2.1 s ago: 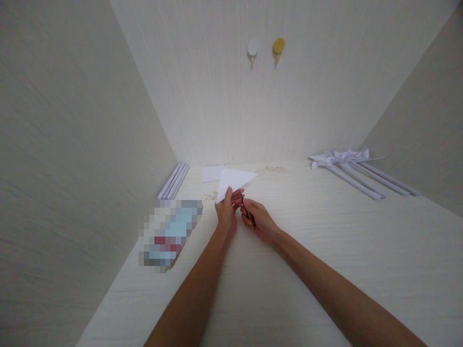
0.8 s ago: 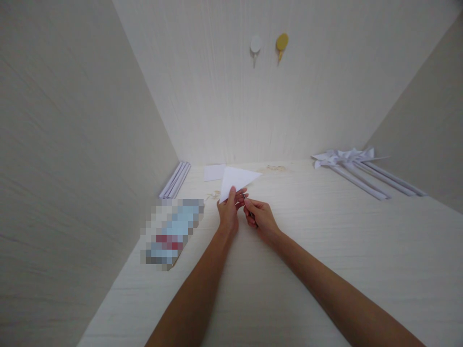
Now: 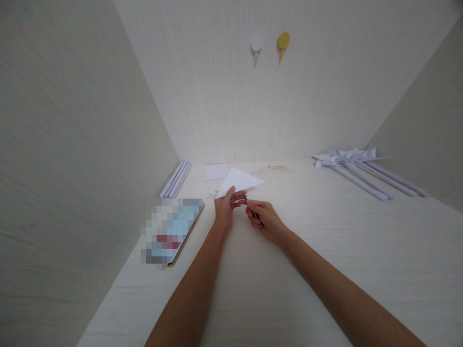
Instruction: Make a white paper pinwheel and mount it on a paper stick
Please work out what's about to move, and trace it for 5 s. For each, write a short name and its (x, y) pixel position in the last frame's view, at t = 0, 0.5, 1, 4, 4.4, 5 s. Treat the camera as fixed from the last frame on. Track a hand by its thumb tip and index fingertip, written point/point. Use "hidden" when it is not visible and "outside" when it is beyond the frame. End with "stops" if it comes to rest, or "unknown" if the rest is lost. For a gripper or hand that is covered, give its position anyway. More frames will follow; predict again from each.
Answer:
small metal thread snips: (253, 212) (254, 212) (252, 213) (282, 197) stops
left hand: (236, 187)/(239, 189) (236, 187)/(238, 189) (234, 186)/(236, 189) (230, 187)/(231, 189) (234, 186)/(238, 193) (243, 187)/(244, 200)

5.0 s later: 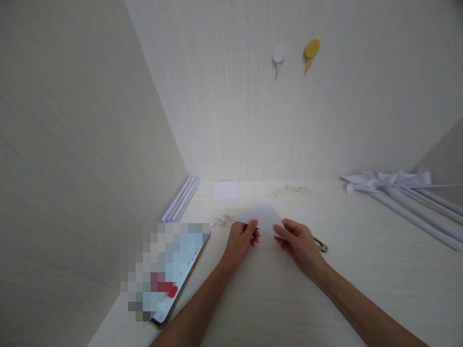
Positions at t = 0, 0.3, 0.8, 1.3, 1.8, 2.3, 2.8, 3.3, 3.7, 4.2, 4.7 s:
white paper square: (261, 215) (265, 212) (268, 217) (272, 214) (269, 216) (266, 216) (269, 219) (269, 219) (272, 225) (280, 222) (268, 220)
left hand: (259, 218)/(259, 235) (265, 226)/(262, 232) (259, 225)/(261, 235) (258, 224)/(261, 228) (256, 220)/(257, 226) (260, 219)/(257, 227) (259, 218)/(259, 229) (260, 218)/(259, 231) (263, 220)/(261, 226) (280, 239)/(276, 225) (262, 218)/(262, 215)
right hand: (274, 225)/(275, 231) (274, 225)/(275, 233) (271, 230)/(272, 233) (274, 227)/(277, 229) (270, 229)/(272, 231) (270, 228)/(270, 231) (281, 217)/(275, 228) (283, 216)/(275, 230) (270, 229)/(269, 233) (271, 228)/(273, 231) (276, 222)/(282, 232)

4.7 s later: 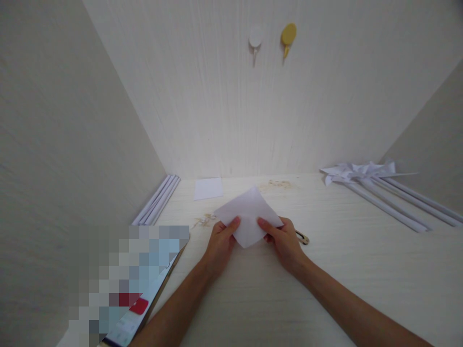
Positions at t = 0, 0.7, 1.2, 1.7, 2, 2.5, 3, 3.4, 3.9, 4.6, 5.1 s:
white paper square: (249, 217) (239, 222) (256, 230) (246, 224) (246, 224) (250, 227) (237, 216) (253, 209) (242, 223) (235, 217) (234, 211)
left hand: (242, 216)/(244, 212) (228, 209)/(231, 207) (254, 230)/(251, 234) (224, 208)/(219, 227) (220, 207)/(213, 231) (222, 209)/(221, 227) (214, 206)/(213, 226) (248, 222)/(246, 231) (232, 210)/(233, 213) (211, 208)/(216, 207) (225, 206)/(229, 208)
right hand: (257, 218)/(264, 229) (253, 227)/(257, 238) (264, 214)/(261, 215) (269, 213)/(275, 221) (273, 213)/(279, 226) (279, 215)/(280, 219) (284, 205)/(288, 222) (267, 207)/(260, 209) (250, 225)/(250, 233) (256, 220)/(263, 232) (256, 217)/(263, 229)

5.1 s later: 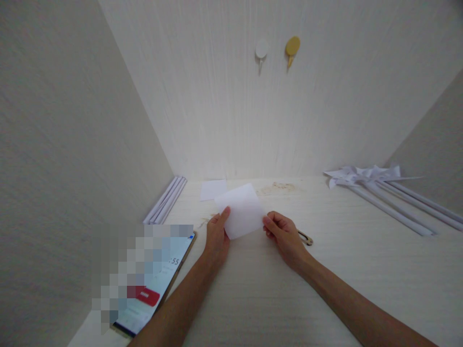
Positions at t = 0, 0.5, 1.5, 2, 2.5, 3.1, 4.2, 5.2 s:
white paper square: (240, 211) (229, 200) (237, 204) (252, 211) (249, 213) (252, 214) (258, 223) (257, 214)
small metal thread snips: (296, 230) (296, 230) (294, 227) (278, 232) (272, 232) (273, 233) (286, 234) (287, 236)
left hand: (231, 207)/(235, 208) (230, 208)/(228, 208) (230, 208)/(231, 216) (241, 212)/(237, 224) (240, 210)/(243, 218) (237, 210)/(235, 220) (236, 209)/(240, 226) (257, 226)/(253, 234)
right hand: (262, 217)/(268, 229) (276, 213)/(281, 222) (292, 219)/(295, 229) (264, 226)/(276, 237) (258, 232)/(270, 246) (260, 231)/(270, 243) (278, 218)/(292, 241) (278, 216)/(289, 236)

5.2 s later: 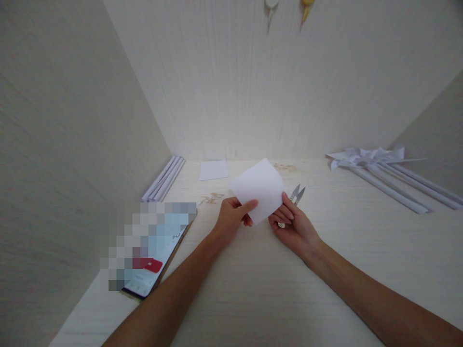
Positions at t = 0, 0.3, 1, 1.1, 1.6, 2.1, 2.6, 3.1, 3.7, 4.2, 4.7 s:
white paper square: (258, 190) (242, 182) (233, 179) stops
small metal thread snips: (291, 206) (276, 206) (261, 215) stops
left hand: (259, 201)/(254, 210) (250, 192)/(248, 200) (242, 188)/(241, 192) stops
right hand: (280, 191)/(291, 210) (275, 192)/(263, 197) (259, 209)/(252, 216) stops

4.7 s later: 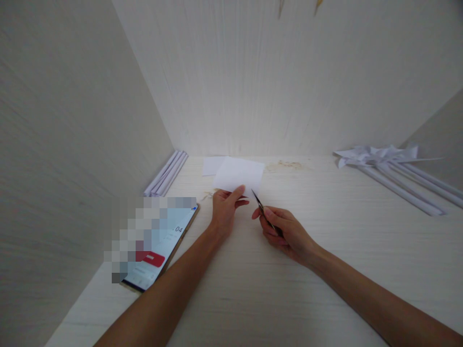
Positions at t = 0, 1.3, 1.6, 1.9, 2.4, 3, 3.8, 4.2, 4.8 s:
left hand: (247, 186)/(244, 190) (241, 184)/(236, 183) (242, 184)/(237, 183) (242, 184)/(238, 184) (236, 182)/(231, 180) (238, 182)/(234, 183) stops

